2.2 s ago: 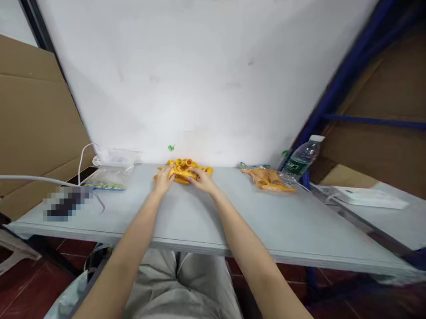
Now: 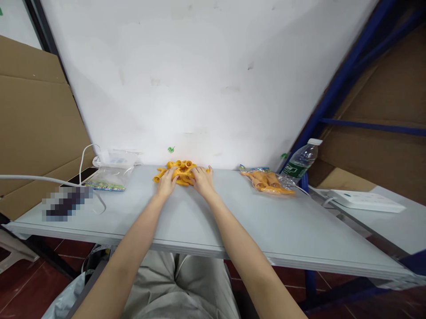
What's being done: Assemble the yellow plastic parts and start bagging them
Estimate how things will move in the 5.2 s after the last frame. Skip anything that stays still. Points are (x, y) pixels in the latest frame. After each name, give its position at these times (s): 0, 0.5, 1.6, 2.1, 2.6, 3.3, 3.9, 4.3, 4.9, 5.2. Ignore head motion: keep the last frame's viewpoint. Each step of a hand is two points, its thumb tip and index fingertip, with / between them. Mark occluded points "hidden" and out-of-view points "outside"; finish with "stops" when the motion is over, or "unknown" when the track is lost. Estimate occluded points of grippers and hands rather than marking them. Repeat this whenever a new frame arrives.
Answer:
yellow plastic cap: (191, 177) hidden (223, 172) (219, 168) stops
yellow T-handle corkscrew: hidden hidden (157, 167) (150, 168) (149, 164) (147, 159) (145, 167) (143, 167) (140, 168) (140, 168)
left hand: (177, 175)/(178, 167) (170, 173)/(172, 168) (158, 171)/(159, 167) (165, 170)/(153, 164) unknown
right hand: (195, 176)/(189, 173) (203, 172)/(199, 168) (219, 179)/(219, 178) (216, 175)/(216, 172) (216, 175)/(216, 172) (215, 181)/(215, 177) stops

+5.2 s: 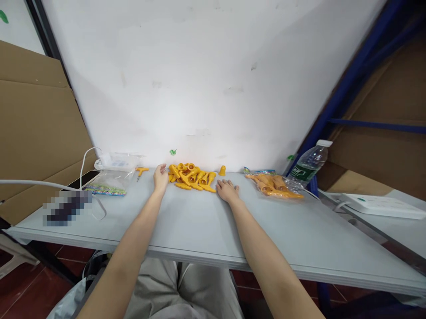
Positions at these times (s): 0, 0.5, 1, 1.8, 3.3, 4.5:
left hand: (164, 173)/(167, 164) (171, 181)/(176, 174) (171, 180)/(176, 173) (182, 183)/(184, 175) (180, 183)/(185, 171) (180, 182)/(185, 172)
right hand: (218, 185)/(217, 181) (211, 184)/(206, 180) (214, 188)/(209, 186) (192, 182)/(188, 181) (196, 180)/(193, 182) (196, 180)/(193, 182)

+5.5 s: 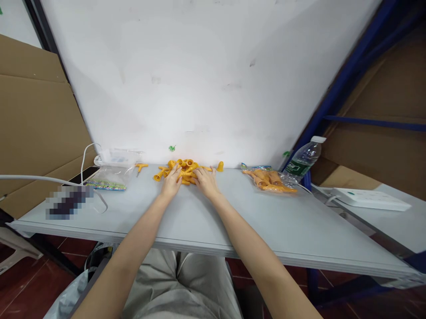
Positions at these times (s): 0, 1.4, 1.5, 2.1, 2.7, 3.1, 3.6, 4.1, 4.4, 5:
yellow plastic cap: hidden (230, 175) (229, 175) (229, 167) (225, 166) stops
yellow T-handle corkscrew: hidden (170, 173) (170, 174) (165, 172) (160, 164) (156, 161) (144, 165) stops
left hand: (179, 177)/(184, 167) (173, 173)/(174, 170) (173, 173)/(174, 171) (170, 172)/(172, 170) (163, 168)/(165, 166) (161, 168)/(161, 161) (145, 173)/(146, 168) (145, 173)/(145, 168) (155, 168)/(153, 168) (163, 176)/(162, 177)
right hand: (195, 176)/(192, 174) (230, 177)/(233, 173) (230, 177)/(234, 174) (225, 176)/(225, 171) (225, 176)/(221, 171) (222, 177)/(220, 174) (218, 180)/(216, 176) stops

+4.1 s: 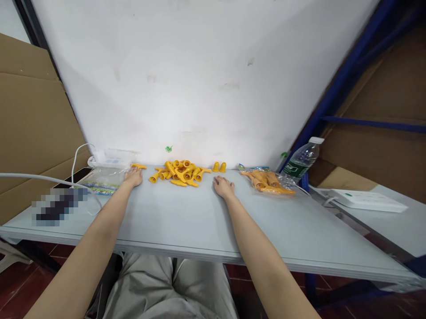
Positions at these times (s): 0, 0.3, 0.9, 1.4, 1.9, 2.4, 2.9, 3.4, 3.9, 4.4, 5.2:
left hand: (141, 174)/(141, 170) (150, 169)/(149, 169) (159, 177)/(158, 179) (158, 174)/(156, 175) (177, 170)/(177, 172) (173, 178)/(175, 169) (174, 177)/(177, 169) (174, 177)/(176, 170) (174, 178)/(176, 170) (173, 178)/(175, 170) (171, 178)/(172, 170)
right hand: (215, 182)/(213, 178) (215, 182)/(213, 178) (214, 182)/(210, 178) (207, 176)/(203, 172) (183, 178)/(182, 171) (191, 177)/(187, 172) (189, 176)/(185, 172) (190, 175)/(187, 172) (189, 176)/(187, 174) (188, 177)/(185, 172) (194, 176)/(188, 174)

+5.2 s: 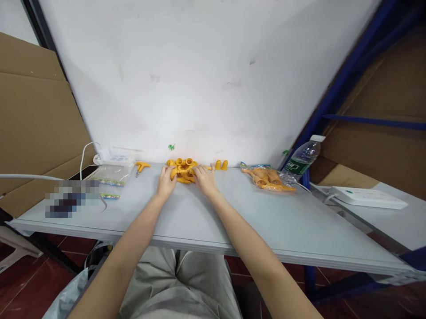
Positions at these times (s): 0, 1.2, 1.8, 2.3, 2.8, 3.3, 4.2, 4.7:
yellow T-handle corkscrew: (173, 173) (157, 167) (153, 163) (152, 163) (151, 163) (144, 162) (146, 165) (147, 167)
left hand: (174, 175)/(176, 168) (162, 170)/(161, 167) (165, 168)/(154, 160) unknown
right hand: (197, 173)/(191, 171) (225, 177)/(224, 176) (228, 173)/(230, 169) (225, 171)/(226, 168) (220, 177)/(222, 174) (220, 178)/(220, 175) (220, 176)/(218, 173) (202, 174)/(201, 174)

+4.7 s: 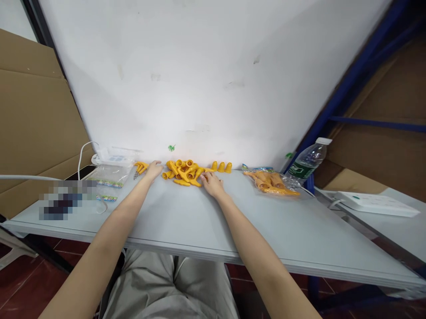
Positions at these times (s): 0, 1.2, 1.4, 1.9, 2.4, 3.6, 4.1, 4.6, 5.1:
yellow plastic cap: hidden hidden hidden hidden hidden (212, 173) (218, 175) (224, 175) (234, 173)
yellow T-handle corkscrew: hidden hidden hidden hidden hidden (142, 155) (147, 166) (147, 167) (151, 168)
left hand: (162, 167)/(161, 163) (176, 174)/(176, 162) (175, 174)/(178, 167) (174, 177)/(178, 168) (173, 178)/(176, 171) (140, 162)/(145, 162) (148, 172)/(152, 171) (149, 171)/(151, 171) (152, 176)/(154, 173)
right hand: (202, 176)/(201, 176) (203, 171)/(197, 162) (195, 175)/(187, 170) (190, 177)/(188, 172) (188, 178)/(187, 173) (209, 172)/(210, 170) (215, 174)/(216, 174) (223, 176)/(224, 177) (227, 180)/(227, 176)

